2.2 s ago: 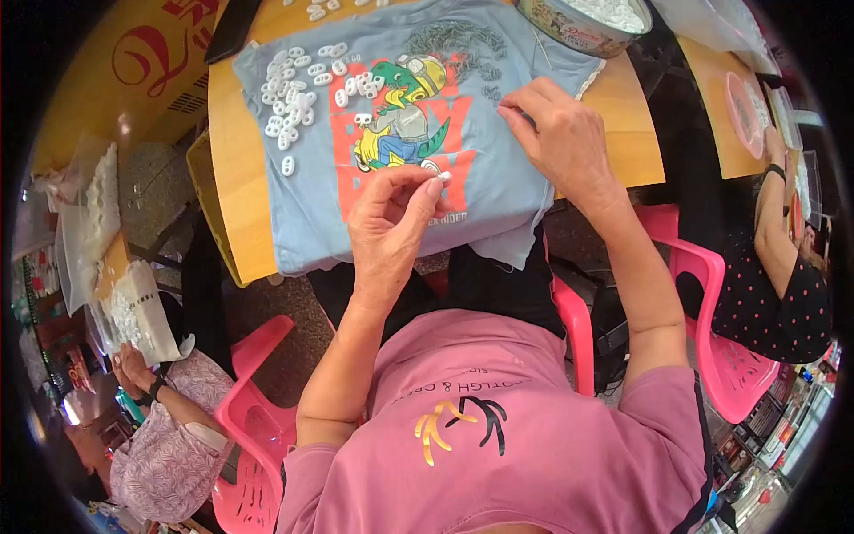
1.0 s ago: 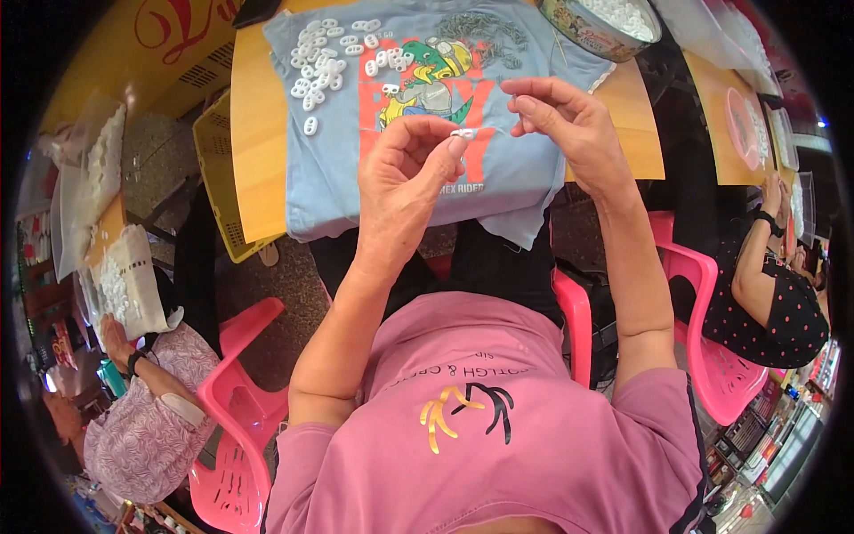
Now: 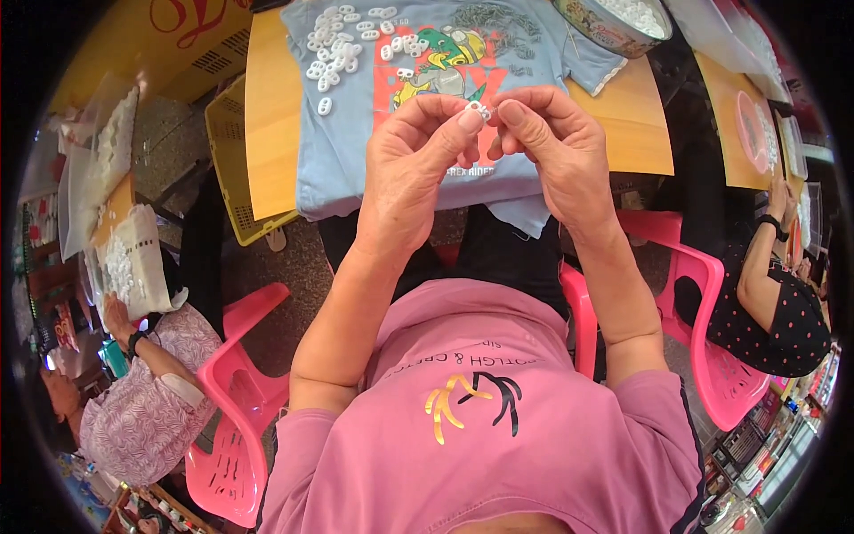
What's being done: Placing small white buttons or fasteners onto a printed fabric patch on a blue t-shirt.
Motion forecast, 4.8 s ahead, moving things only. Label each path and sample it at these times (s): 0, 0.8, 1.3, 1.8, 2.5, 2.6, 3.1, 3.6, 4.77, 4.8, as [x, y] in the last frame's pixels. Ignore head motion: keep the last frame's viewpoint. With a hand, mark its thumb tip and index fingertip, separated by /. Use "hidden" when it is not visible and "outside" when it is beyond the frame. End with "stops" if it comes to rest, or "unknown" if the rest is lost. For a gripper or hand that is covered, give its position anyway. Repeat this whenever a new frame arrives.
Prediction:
small white plastic fastener insert: [478, 109] [481, 114] [471, 114] [475, 131] [440, 151] [435, 152] [390, 131] [382, 125] [432, 115] [432, 116]
white oval fastener shell: hidden hidden hidden hidden hidden hidden [399, 43] [399, 62] [470, 96] [469, 96]
left hand: [473, 113]/[471, 113] [476, 114]/[475, 117] [469, 114]/[470, 115] [473, 135]/[472, 132] [436, 156]/[432, 152] [431, 157]/[427, 153] [388, 133]/[389, 133] [383, 133]/[383, 128] [429, 119]/[426, 109] [429, 118]/[426, 109]
right hand: [512, 108]/[495, 99] [506, 107]/[491, 103] [491, 113]/[485, 107] [494, 133]/[498, 125] [454, 154]/[464, 157] [448, 155]/[454, 157] [398, 44]/[393, 31] [400, 63]/[394, 53] [488, 100]/[473, 84] [488, 100]/[473, 85]

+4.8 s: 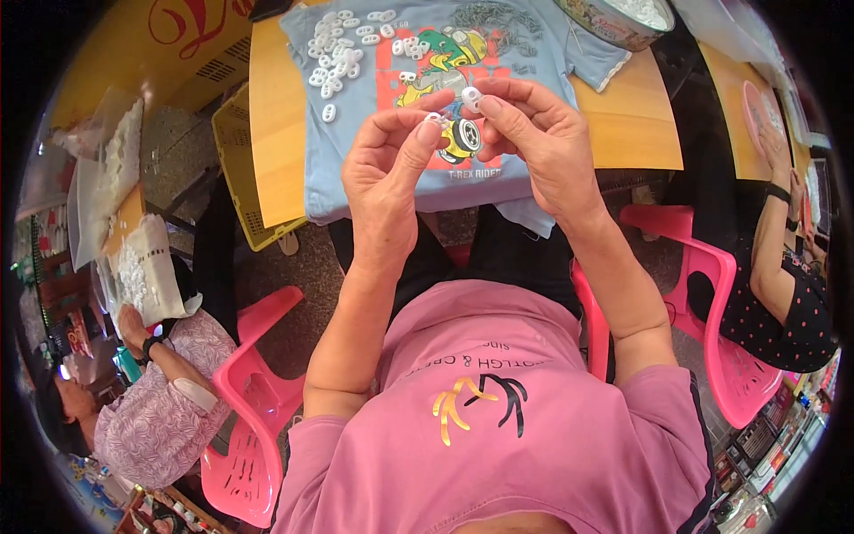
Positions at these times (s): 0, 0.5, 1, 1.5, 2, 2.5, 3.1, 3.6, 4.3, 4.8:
small white plastic fastener insert: [434, 119] [448, 115] [449, 114] [456, 116] hidden hidden hidden hidden hidden hidden
white oval fastener shell: [471, 97] [468, 100] [457, 107] [458, 111] [436, 137] [379, 138] hidden hidden hidden hidden
small white plastic fastener insert: [407, 76] [407, 76] [407, 76] [407, 76] [407, 76] [407, 76] [405, 77] [424, 116] [469, 132] [474, 138]
left hand: [431, 122]/[428, 113] [445, 120]/[441, 113] [448, 118]/[443, 116] [452, 125]/[447, 122] [436, 143]/[458, 126] [379, 145]/[391, 120] [230, 153]/[206, 144] [417, 126]/[418, 107] [465, 137]/[463, 131] [466, 143]/[464, 136]
right hand: [490, 100]/[474, 85] [489, 105]/[476, 89] [474, 115]/[468, 95] [472, 122]/[466, 105] [459, 135]/[455, 82] [419, 137]/[405, 106] [417, 74]/[417, 65] [438, 108]/[428, 104] [517, 89]/[518, 83] [539, 70]/[543, 63]

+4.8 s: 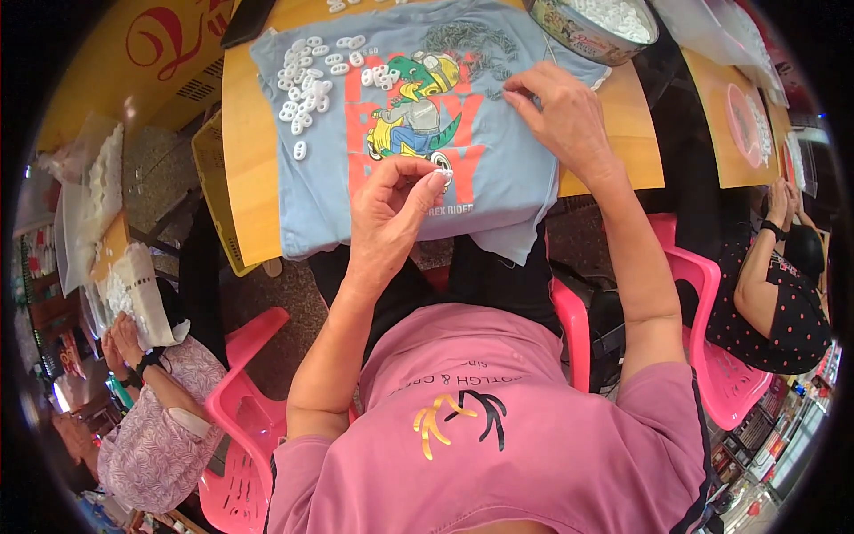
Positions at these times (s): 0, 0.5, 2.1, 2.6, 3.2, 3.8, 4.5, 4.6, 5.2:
small white plastic fastener insert: [446, 174] [440, 163] [434, 153] [440, 162] [438, 158] [433, 149] [426, 164] [430, 165] [413, 153]
small metal spring: hidden [513, 94] hidden [442, 147] [438, 145] hidden hidden hidden hidden
left hand: [438, 178]/[436, 170] [433, 167]/[433, 161] [419, 155]/[425, 147] [437, 162]/[439, 158] [433, 158]/[433, 157] [427, 148]/[426, 147] [424, 164]/[430, 163] [427, 166]/[433, 167] [411, 160]/[414, 160]
right hand: [515, 93]/[519, 85] [528, 99]/[514, 87] [448, 138]/[451, 127] [443, 135]/[444, 145] [442, 131]/[444, 144] [443, 133]/[441, 144] [450, 163]/[453, 156] [452, 162]/[457, 157] [431, 150]/[439, 155]

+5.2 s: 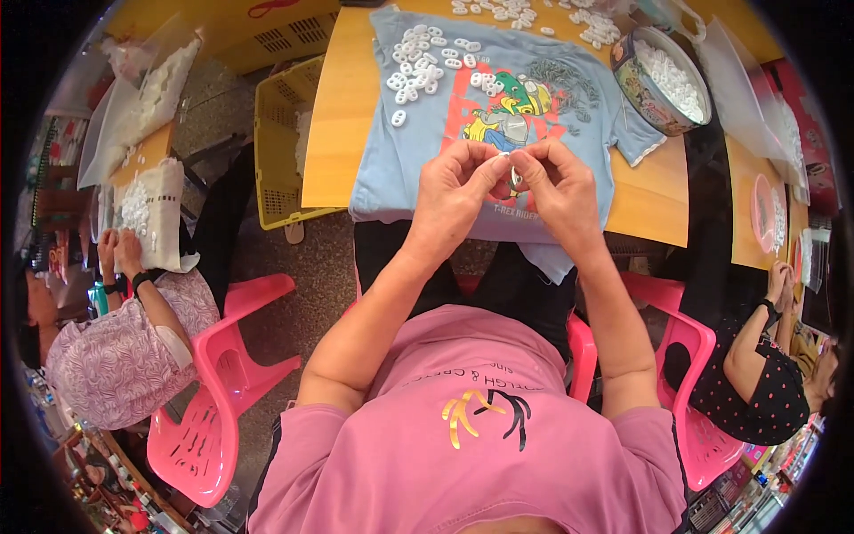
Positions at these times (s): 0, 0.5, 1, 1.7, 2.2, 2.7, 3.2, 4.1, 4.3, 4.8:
small white plastic fastener insert: [506, 154] [500, 177] [492, 148] [501, 162] [497, 159] [481, 139] [483, 144] [485, 143] [481, 147] [490, 157]
white oval fastener shell: hidden hidden hidden hidden [473, 62] [500, 107] [512, 131] [497, 147] [497, 148] [519, 145]
left hand: [503, 158]/[501, 160] [498, 179]/[498, 183] [492, 154]/[491, 154] [496, 169]/[495, 165] [495, 165]/[492, 163] [477, 144]/[481, 135] [478, 145]/[482, 139] [480, 147]/[485, 141] [478, 151]/[481, 140] [484, 161]/[484, 152]
right hand: [519, 157]/[522, 163] [507, 176]/[513, 183] [518, 100]/[521, 99] [492, 81]/[496, 70] [480, 73]/[479, 63] [514, 108]/[506, 104] [529, 134]/[520, 125] [515, 158]/[511, 142] [511, 160]/[511, 140] [532, 150]/[521, 127]

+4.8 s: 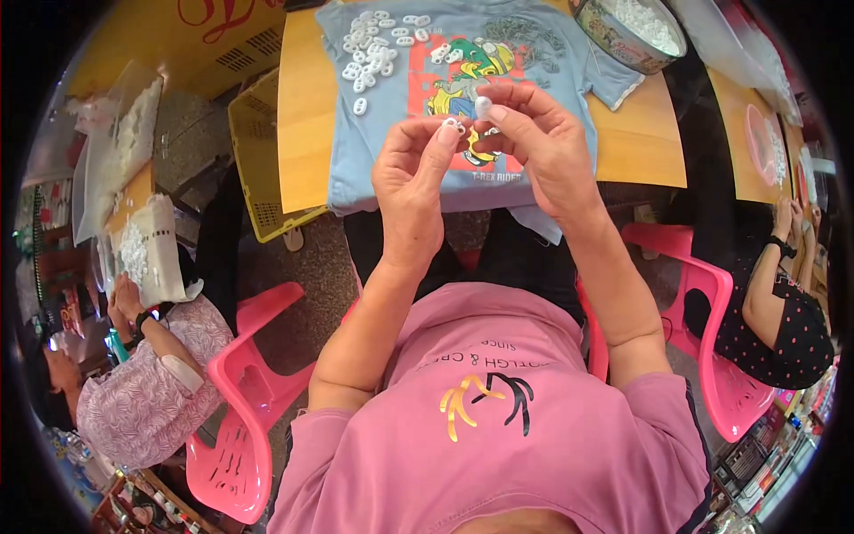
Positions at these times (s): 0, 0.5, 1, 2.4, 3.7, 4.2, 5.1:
white oval fastener shell: [483, 107] [476, 105] [474, 106] [468, 132] hidden hidden hidden
left hand: [448, 130]/[447, 122] [451, 127]/[453, 117] [456, 123]/[456, 121] [457, 133]/[477, 112] [310, 109]/[297, 89] [454, 119]/[460, 103] [467, 133]/[465, 112]
right hand: [497, 110]/[481, 88] [490, 110]/[475, 87] [491, 113]/[474, 91] [484, 128]/[473, 82] [515, 65]/[514, 58] [456, 57]/[460, 46] [479, 117]/[487, 119]

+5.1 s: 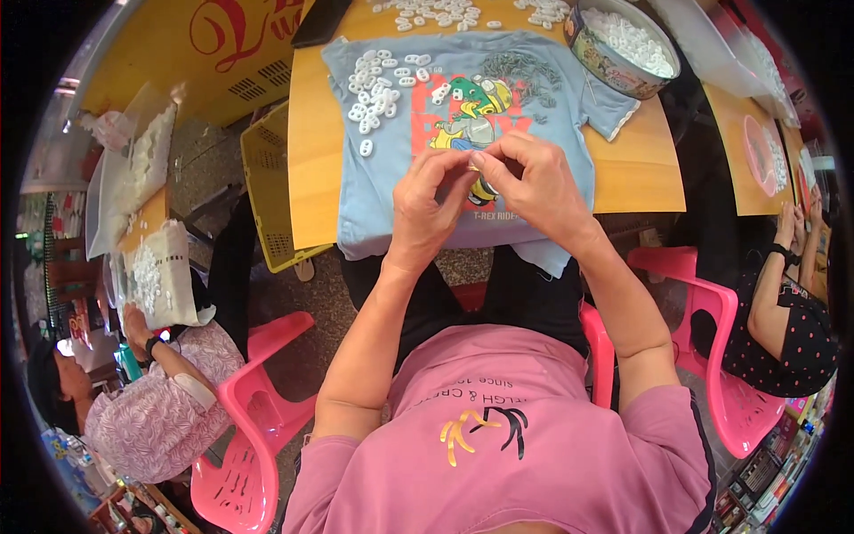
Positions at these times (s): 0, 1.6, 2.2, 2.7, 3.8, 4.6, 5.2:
small white plastic fastener insert: [472, 163] [467, 175] [467, 172] [468, 171] [463, 148] [527, 159] [517, 153]
small metal spring: hidden hidden hidden hidden [557, 119] [532, 142] [529, 142]
left hand: [471, 172]/[468, 153] [464, 184]/[466, 174] [464, 180]/[466, 171] [464, 179]/[465, 171] [460, 157]/[460, 150] [523, 165]/[523, 159] [515, 158]/[519, 159]
right hand: [481, 158]/[489, 158] [562, 120]/[558, 112] [561, 116]/[559, 105] [559, 129]/[561, 121] [575, 113]/[559, 114] [562, 130]/[537, 127] [545, 135]/[534, 135]

